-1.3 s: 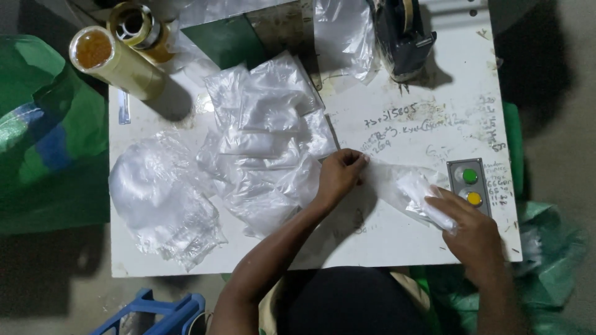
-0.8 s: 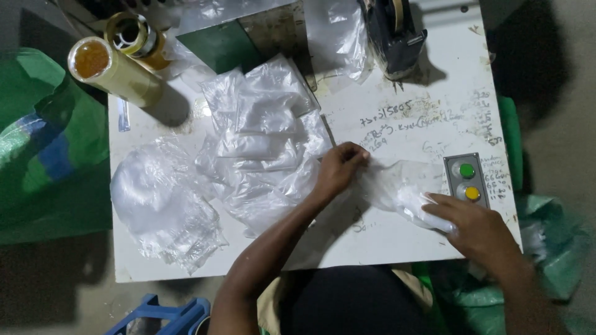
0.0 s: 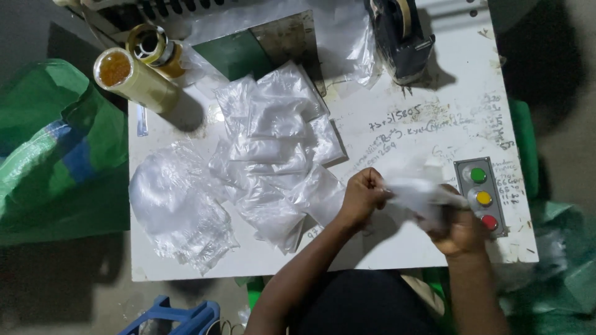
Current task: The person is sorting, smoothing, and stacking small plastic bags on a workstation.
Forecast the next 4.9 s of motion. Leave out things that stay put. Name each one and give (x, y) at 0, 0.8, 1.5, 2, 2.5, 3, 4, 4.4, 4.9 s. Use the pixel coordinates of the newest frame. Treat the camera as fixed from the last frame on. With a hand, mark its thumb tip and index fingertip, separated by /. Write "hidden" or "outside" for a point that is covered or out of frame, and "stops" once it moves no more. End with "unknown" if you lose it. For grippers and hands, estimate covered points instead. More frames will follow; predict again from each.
small clear plastic packet of folded bags: (414, 194) (412, 172) (383, 182) (385, 178) (393, 220) (385, 241) (360, 165) (373, 160) (356, 143)
left hand: (397, 195)/(382, 194) (415, 179)/(416, 176) (402, 181)/(407, 158) (413, 217)/(414, 209) (387, 198)/(382, 185) (384, 221)/(374, 223) (364, 171)/(359, 164) (387, 172)/(382, 183) (303, 177)/(293, 158)
right hand: (442, 207)/(440, 193) (418, 189)/(423, 183) (417, 186)/(406, 186) (461, 192)/(444, 170) (421, 212)/(423, 196) (396, 227)/(398, 223) (430, 65)/(431, 72) (396, 160)/(404, 174) (363, 155)/(370, 144)

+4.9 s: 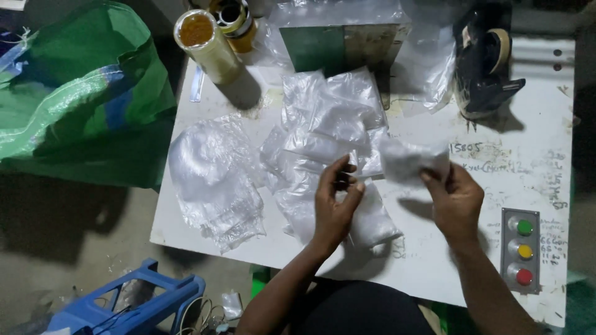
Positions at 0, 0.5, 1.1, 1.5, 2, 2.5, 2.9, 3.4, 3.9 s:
small clear plastic packet of folded bags: (414, 161) (333, 110) stops
stack of flat clear plastic bags: (377, 23) (377, 23) (377, 23) (377, 23) (377, 23) (350, 20) (346, 27) (357, 21) (364, 15)
left hand: (363, 184)/(354, 162) (364, 232)/(364, 222) (243, 76)/(248, 81) (257, 43)/(265, 49) (248, 18)/(258, 50) outside/(288, 13) (309, 19)/(303, 31) (307, 21)/(307, 27) (274, 71)/(253, 60)
right hand: (420, 175)/(430, 166) (378, 144)/(378, 128) (428, 162)/(427, 156) (431, 159)/(431, 152) (465, 77)/(456, 84) (413, 16)/(434, 23) (407, 65)/(413, 57) (408, 65)/(443, 41) (519, 269)/(546, 261)

